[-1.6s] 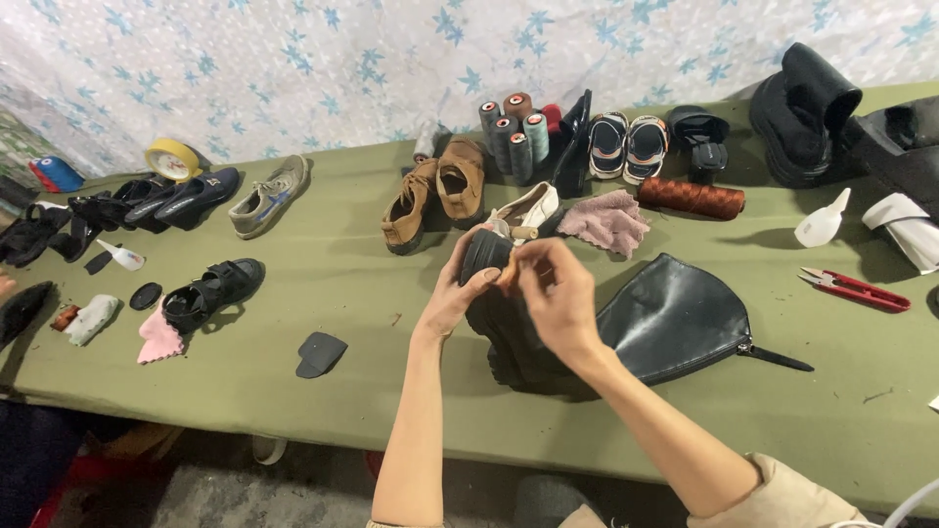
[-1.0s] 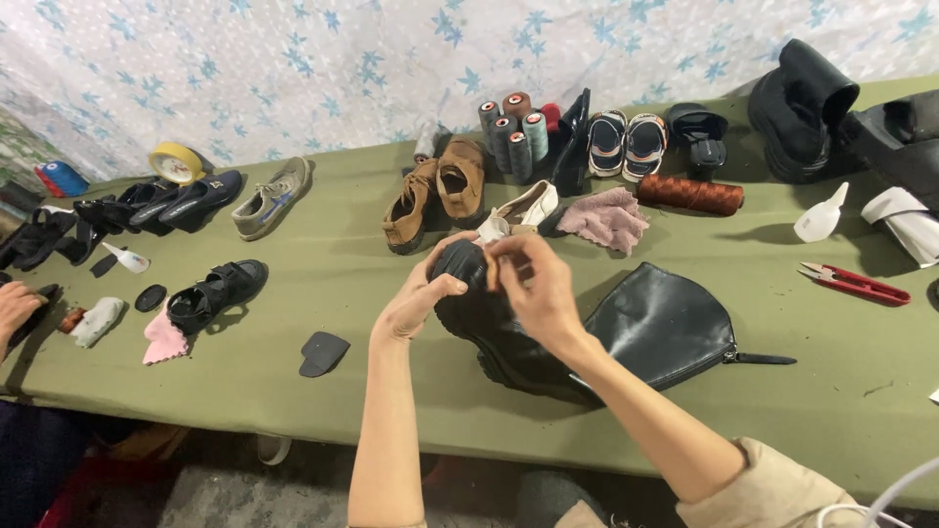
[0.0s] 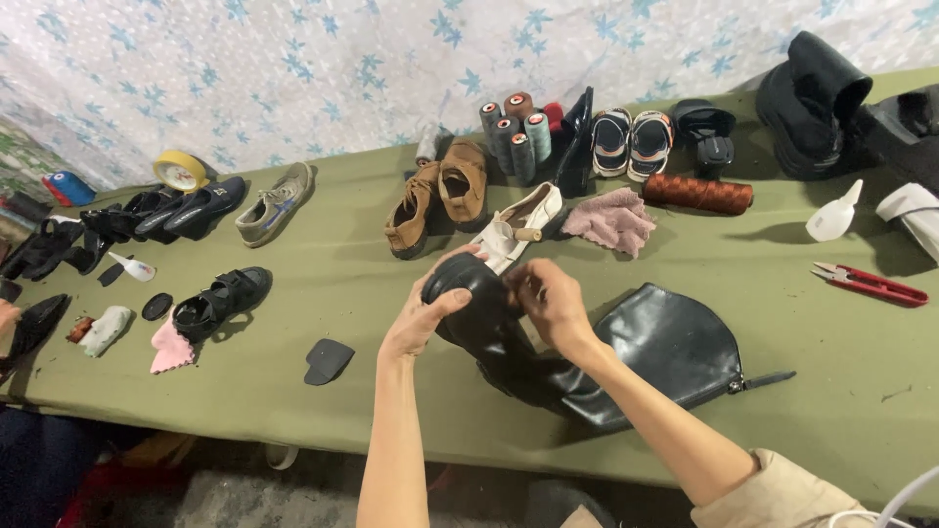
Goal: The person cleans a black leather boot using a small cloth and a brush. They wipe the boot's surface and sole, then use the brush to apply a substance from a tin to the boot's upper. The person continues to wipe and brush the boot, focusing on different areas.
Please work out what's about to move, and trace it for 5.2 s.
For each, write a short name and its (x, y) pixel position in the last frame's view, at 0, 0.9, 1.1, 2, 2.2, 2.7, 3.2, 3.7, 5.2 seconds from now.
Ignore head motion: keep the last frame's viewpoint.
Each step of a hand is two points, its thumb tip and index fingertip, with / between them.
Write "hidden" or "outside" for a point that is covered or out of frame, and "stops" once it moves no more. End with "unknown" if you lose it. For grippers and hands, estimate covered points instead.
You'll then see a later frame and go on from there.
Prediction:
tall black leather boot: (580, 378) (616, 365) (635, 340) (612, 275) (645, 280) (628, 305) (632, 306) (627, 275) (651, 201)
small orange-brown polish sponge: (515, 293) (645, 313) (661, 277) hidden hidden (704, 359) (702, 360) (700, 361) (709, 358)
dusty pink cloth: (609, 221) (609, 221) (609, 221) (609, 221) (609, 221) (609, 221) (609, 221) (609, 221) (635, 335)
left hand: (472, 295)/(474, 246) (534, 326)/(515, 244) (553, 307)/(523, 228) (549, 324)/(501, 285) (581, 352)/(544, 320) (620, 464)/(579, 400) (564, 354)/(500, 344) (527, 297)/(546, 307) (582, 192)/(554, 205)
right hand: (521, 286)/(510, 280) (656, 312)/(645, 306) (677, 275)/(668, 277) (682, 252)/(666, 217) (710, 284)/(692, 247) (716, 340)/(700, 327) (697, 362)/(685, 345) (705, 371)/(692, 352) (659, 338)/(644, 345)

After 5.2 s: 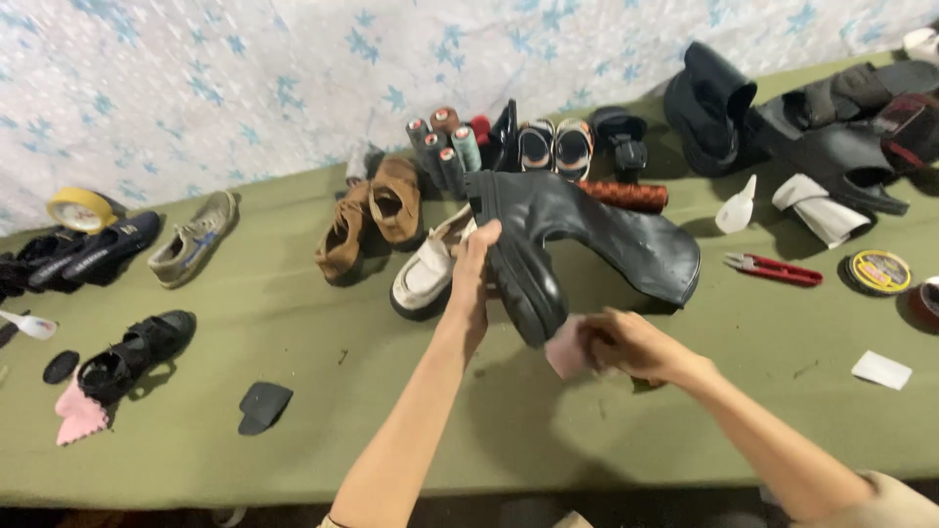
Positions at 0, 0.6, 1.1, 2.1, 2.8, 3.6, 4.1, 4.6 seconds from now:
tall black leather boot: (572, 217) (548, 184) (559, 193) (570, 213) (547, 191) (551, 206) (566, 217) (574, 247)
dusty pink cloth: (575, 346) (496, 336) (514, 331) (540, 394) (522, 391) (501, 388) (441, 513) (501, 505)
left hand: (503, 216)/(483, 226) (492, 179)/(513, 200) (494, 186)/(512, 210) (520, 205)/(535, 221) (502, 188)/(522, 203) (495, 205)/(510, 194) (501, 219)/(515, 210) (494, 241)/(500, 229)
right hand: (598, 346)/(585, 355) (505, 362)/(507, 359) (536, 369)/(535, 353) (562, 443)/(547, 404) (512, 311)/(506, 313) (531, 412)/(509, 391) (491, 516)/(477, 491) (539, 519)/(481, 517)

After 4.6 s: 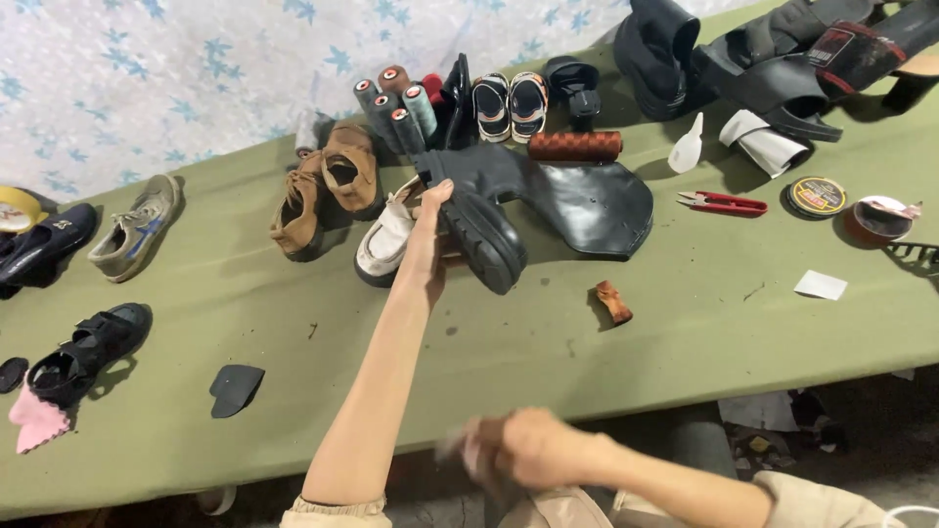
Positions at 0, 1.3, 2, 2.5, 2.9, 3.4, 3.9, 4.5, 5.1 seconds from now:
tall black leather boot: (528, 188) (524, 260) (525, 258) (516, 263) (453, 203) (411, 103) (484, 132) (506, 131) (483, 275)
small orange-brown polish sponge: (612, 302) (612, 302) (731, 246) (788, 223) stops
dusty pink cloth: (477, 447) (680, 290) (733, 293) (707, 239) (668, 258) (605, 193) (663, 279) (716, 320) (557, 306)
left hand: (446, 185)/(455, 177) (442, 311)/(432, 295) (438, 315)/(432, 298) (422, 316)/(434, 311) (355, 256)/(389, 236) (306, 142)/(353, 114) (401, 179)/(419, 187) (419, 189)/(427, 203) (386, 339)/(397, 324)
right hand: (513, 454)/(458, 460) (669, 255)/(666, 255) (720, 251)/(727, 258) (713, 237)/(706, 239) (692, 268)/(682, 258) (616, 207)/(611, 186) (705, 293)/(676, 274) (745, 315)/(743, 316) (571, 310)/(563, 272)

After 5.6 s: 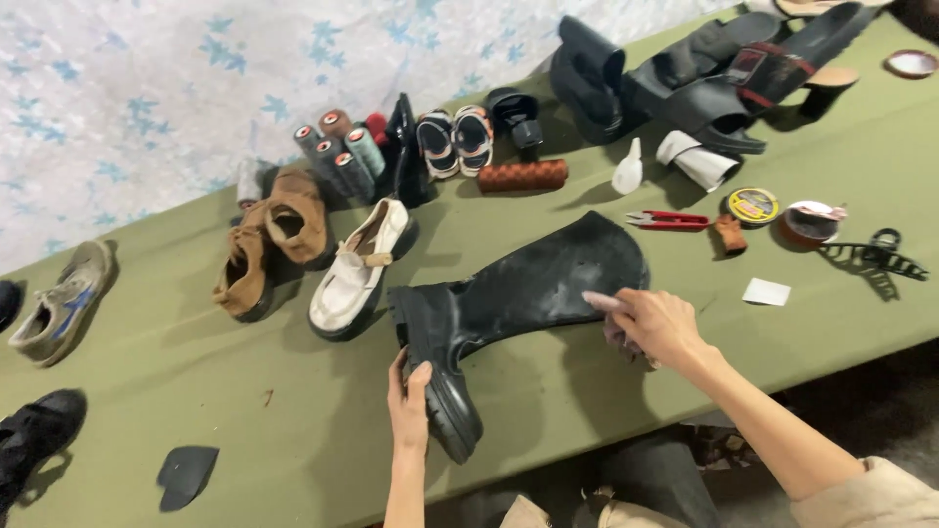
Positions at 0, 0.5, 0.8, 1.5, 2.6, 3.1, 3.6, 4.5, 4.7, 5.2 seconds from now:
small orange-brown polish sponge: (729, 235) (729, 235) (729, 235) (729, 235) (777, 207) (801, 228) (800, 218) (413, 286) (441, 286) (506, 254)
dusty pink cloth: (616, 320) (564, 179) (580, 192) (830, 110) (772, 163) stops
left hand: (425, 368)/(407, 348) (415, 368)/(406, 352) (410, 365)/(403, 348) (409, 366)/(401, 356) (408, 371)/(401, 352) (403, 373)/(398, 353) (410, 373)/(404, 351) stops
right hand: (620, 307)/(631, 319) (588, 190)/(587, 175) (589, 200)/(596, 190) (832, 111)/(849, 99) (787, 217)/(777, 213) (811, 220)/(801, 219) (812, 216)/(802, 216) (423, 294)/(416, 288) (449, 295)/(442, 286) (515, 262)/(507, 255)

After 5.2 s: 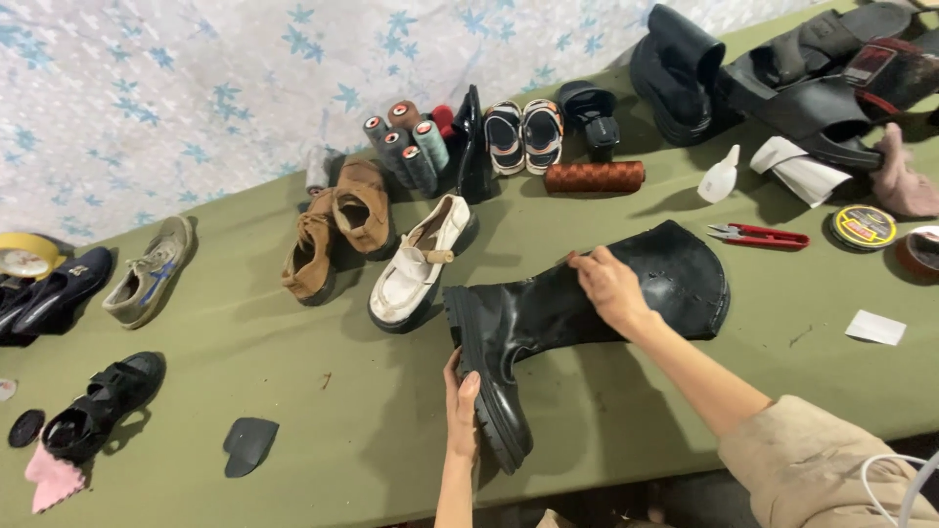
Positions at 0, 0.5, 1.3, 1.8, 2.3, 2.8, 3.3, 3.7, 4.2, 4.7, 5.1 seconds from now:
small orange-brown polish sponge: (572, 261) (663, 232) (490, 302) (492, 301) (582, 273) (697, 247) (515, 303) (616, 274) (562, 290) (663, 275) (605, 277)
right hand: (581, 270)/(573, 261) (672, 238)/(661, 234) (498, 308)/(490, 302) (498, 308)/(494, 301) (588, 278)/(581, 275) (696, 253)/(691, 245) (515, 309)/(514, 301) (623, 281)/(612, 272) (574, 294)/(563, 289) (673, 285)/(659, 276) (618, 287)/(606, 279)

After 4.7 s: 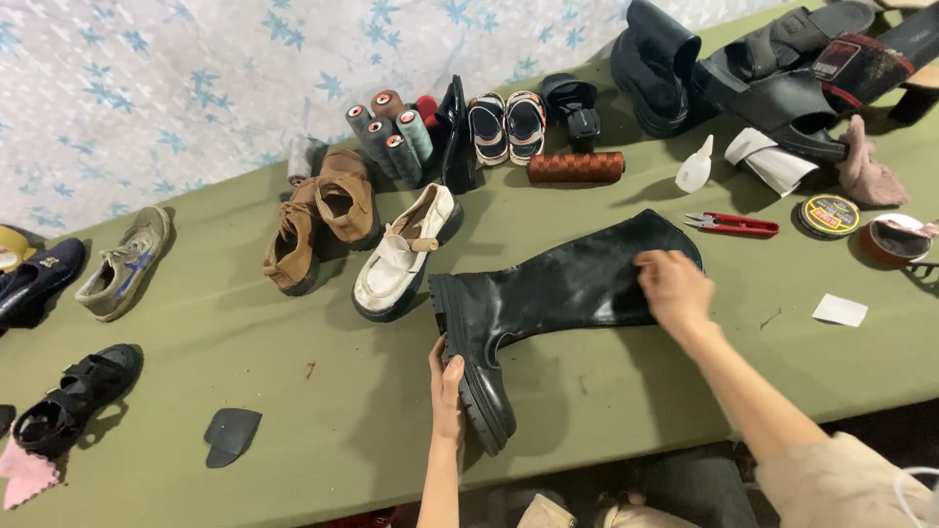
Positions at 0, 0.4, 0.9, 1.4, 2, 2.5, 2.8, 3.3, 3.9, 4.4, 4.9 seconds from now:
small orange-brown polish sponge: (641, 261) (586, 263) (605, 277) (581, 277) (637, 283) (512, 307) (525, 310) (675, 289) (606, 283) (533, 275) (476, 273)
right hand: (651, 271)/(638, 263) (598, 273)/(587, 265) (612, 286)/(604, 280) (589, 288)/(583, 281) (642, 293)/(639, 285) (524, 315)/(519, 307) (531, 318)/(529, 315) (684, 295)/(682, 288) (612, 294)/(606, 285) (548, 277)/(540, 267) (489, 276)/(482, 269)

